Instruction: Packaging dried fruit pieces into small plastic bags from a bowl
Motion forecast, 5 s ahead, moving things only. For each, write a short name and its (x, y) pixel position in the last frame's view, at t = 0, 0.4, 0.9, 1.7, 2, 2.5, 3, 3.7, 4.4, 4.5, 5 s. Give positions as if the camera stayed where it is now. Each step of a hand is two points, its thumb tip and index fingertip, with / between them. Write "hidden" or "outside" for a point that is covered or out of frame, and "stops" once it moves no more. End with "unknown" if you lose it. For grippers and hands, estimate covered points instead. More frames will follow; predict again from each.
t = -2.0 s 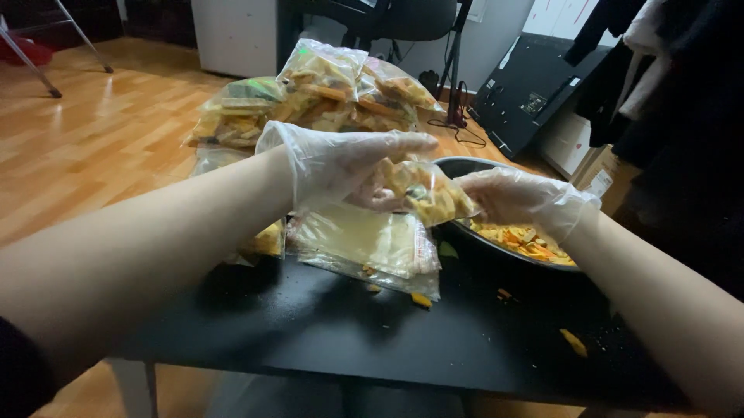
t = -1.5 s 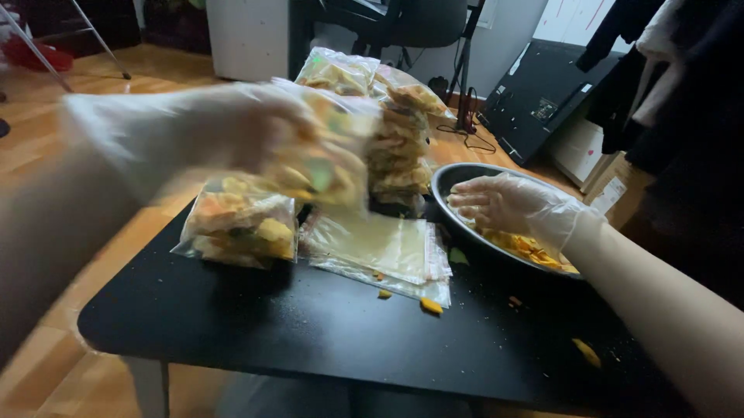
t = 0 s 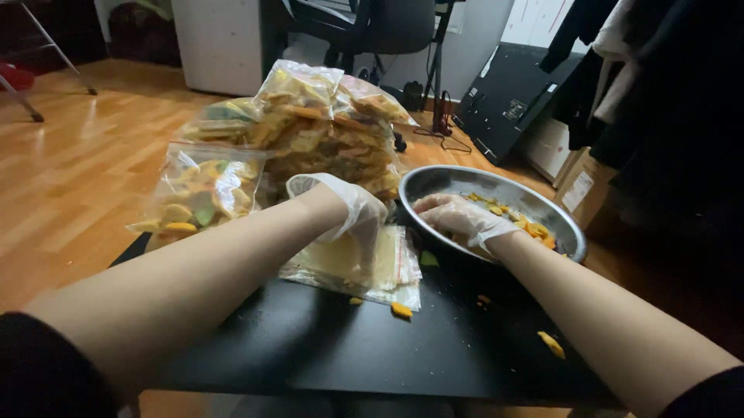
clear zip bag with red seal: hidden hidden hidden (347, 254) (335, 245) (353, 239) (352, 240) (334, 231) (325, 179) (346, 168) (362, 199)
left hand: (378, 251)/(381, 237) (368, 262)/(368, 239) (394, 275)/(378, 252) (392, 243)/(375, 241) (371, 221)/(367, 222) (396, 201)/(392, 215) (391, 192)/(387, 211) (358, 188)/(344, 188) (328, 119)/(338, 114) (347, 98)/(346, 85) (312, 177)/(327, 153)
right hand: (415, 222)/(413, 214) (415, 225)/(413, 217) (413, 225)/(412, 216) (415, 226)/(412, 218) (423, 221)/(420, 213) (390, 185)/(391, 199) (388, 194)/(394, 203) (407, 202)/(407, 205) (411, 207)/(414, 217) (406, 176)/(406, 187) (405, 185)/(410, 185)

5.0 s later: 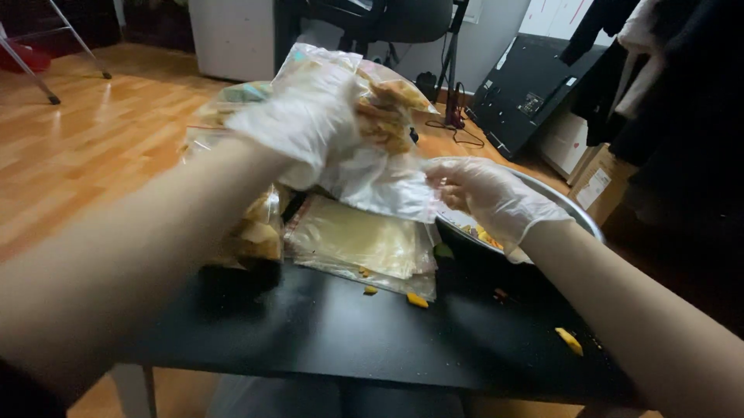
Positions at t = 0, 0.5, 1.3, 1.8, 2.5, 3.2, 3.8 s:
clear zip bag with red seal: (378, 183) (378, 224) (380, 224) (381, 226) (379, 227) (387, 221) (386, 214)
left hand: (328, 159)/(344, 135) (423, 183)/(410, 173) (419, 191)/(412, 170) (420, 193)/(407, 174) (421, 202)/(409, 187) (420, 164)/(405, 160) (444, 187)/(435, 158)
right hand: (422, 171)/(427, 172) (415, 165)/(410, 173) (413, 166)/(405, 175) (412, 170)/(404, 175) (407, 181)/(409, 172) (420, 155)/(416, 164) (445, 124)/(420, 150)

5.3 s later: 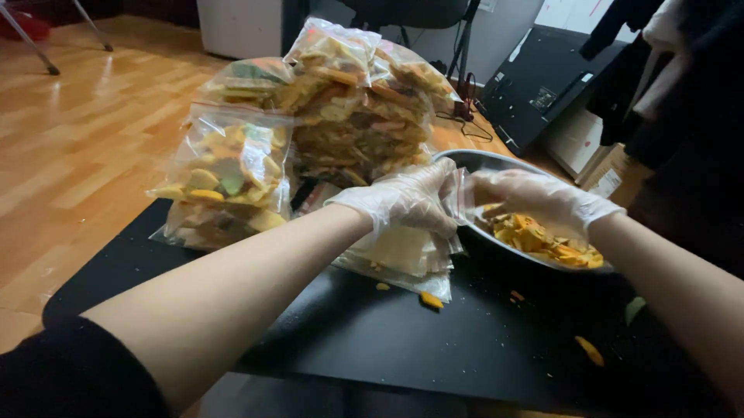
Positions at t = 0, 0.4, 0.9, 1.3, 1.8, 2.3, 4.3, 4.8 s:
clear zip bag with red seal: (424, 226) (424, 226) (424, 226) (426, 227) (421, 224) (417, 215) (425, 177) (438, 173)
handful of dried fruit pieces: hidden hidden hidden hidden hidden (481, 176) (409, 204) (415, 205)
left hand: (453, 234)/(442, 190) (449, 236)/(439, 198) (452, 237)/(442, 198) (460, 235)/(447, 200) (469, 227)/(448, 197) (466, 213)/(450, 174) (474, 161)/(451, 133) (482, 170)/(475, 137)
right hand: (461, 172)/(461, 180) (466, 180)/(463, 174) (544, 180)/(528, 199) (459, 177)/(462, 184) (471, 223)/(461, 195) (471, 202)/(467, 188) (453, 170)/(456, 180) (460, 235)/(444, 196)

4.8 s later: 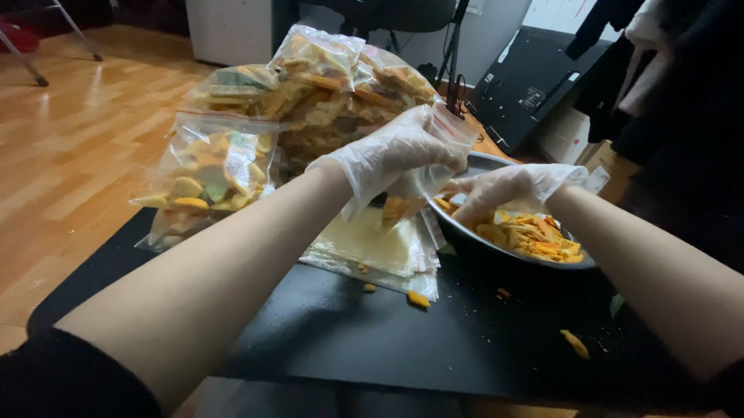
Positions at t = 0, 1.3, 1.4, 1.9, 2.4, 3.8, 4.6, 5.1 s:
clear zip bag with red seal: (421, 176) (453, 196) (452, 196) (446, 191) (431, 194) (402, 168) (400, 169) (414, 166)
handful of dried fruit pieces: hidden (515, 162) (512, 160) (481, 143) hidden hidden hidden hidden
handful of dried fruit pieces: hidden hidden hidden hidden hidden hidden (484, 120) (473, 89)
left hand: (463, 173)/(455, 140) (489, 202)/(466, 169) (491, 200)/(466, 167) (494, 198)/(463, 164) (486, 189)/(450, 157) (429, 140)/(433, 136) (410, 113)/(415, 121) (427, 118)/(430, 123)
right hand: (445, 237)/(429, 199) (475, 164)/(468, 159) (477, 155)/(470, 153) (461, 122)/(469, 122) (468, 106)/(465, 112) (445, 219)/(435, 199) (483, 139)/(467, 132) (476, 102)/(459, 98)

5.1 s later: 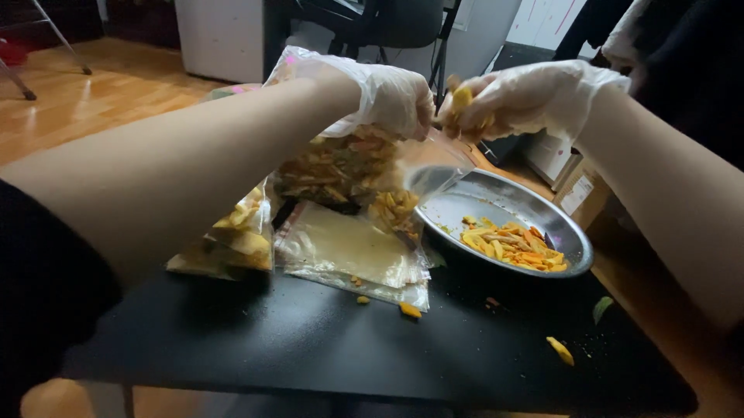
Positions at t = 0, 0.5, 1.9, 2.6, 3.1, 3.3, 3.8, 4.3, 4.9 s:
clear zip bag with red seal: (407, 183) (410, 187) (397, 184) (414, 188) (420, 188) (419, 189) (419, 188) (420, 186) (426, 205)
handful of dried fruit pieces: (462, 110) (465, 135) hidden hidden hidden hidden hidden hidden hidden
handful of dried fruit pieces: hidden hidden hidden (495, 144) (479, 134) (478, 142) (478, 133) hidden hidden
left hand: (419, 137)/(422, 142) (427, 137)/(440, 145) (412, 130)/(412, 140) (440, 131)/(441, 140) (455, 133)/(464, 139) (455, 135)/(459, 142) (444, 134)/(457, 139) (426, 125)/(448, 139) (433, 222)/(423, 227)
right hand: (464, 123)/(448, 119) (459, 146)/(446, 139) (458, 242)/(430, 224) (503, 164)/(489, 154) (470, 141)/(459, 130) (468, 142)/(462, 136) (474, 121)/(456, 119) (468, 123)/(461, 120) (470, 176)/(461, 172)

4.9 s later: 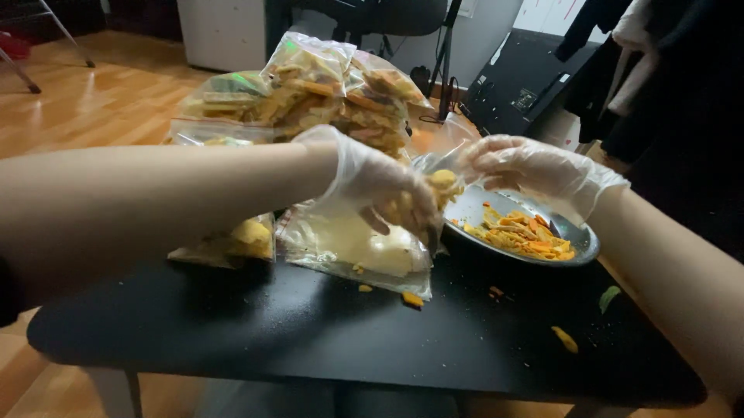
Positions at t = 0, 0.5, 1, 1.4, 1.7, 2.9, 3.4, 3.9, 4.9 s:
clear zip bag with red seal: (428, 192) (407, 192) (403, 214) (402, 211) (404, 215) (403, 220) (410, 224) (408, 226) (403, 223)
left hand: (435, 208)/(425, 214) (411, 194)/(400, 197) (376, 159)/(389, 176) (382, 149)/(388, 166) (359, 156)/(362, 167) (417, 154)/(410, 158) (431, 165)/(429, 165) (426, 171)/(428, 159) (421, 167)/(418, 163)
right hand: (473, 163)/(464, 159) (450, 185)/(442, 183) (435, 178)/(428, 166) (439, 178)/(433, 163) (448, 183)/(439, 169) (450, 185)/(445, 191) (443, 179)/(442, 187) (435, 169)/(431, 183) (441, 175)/(441, 174)

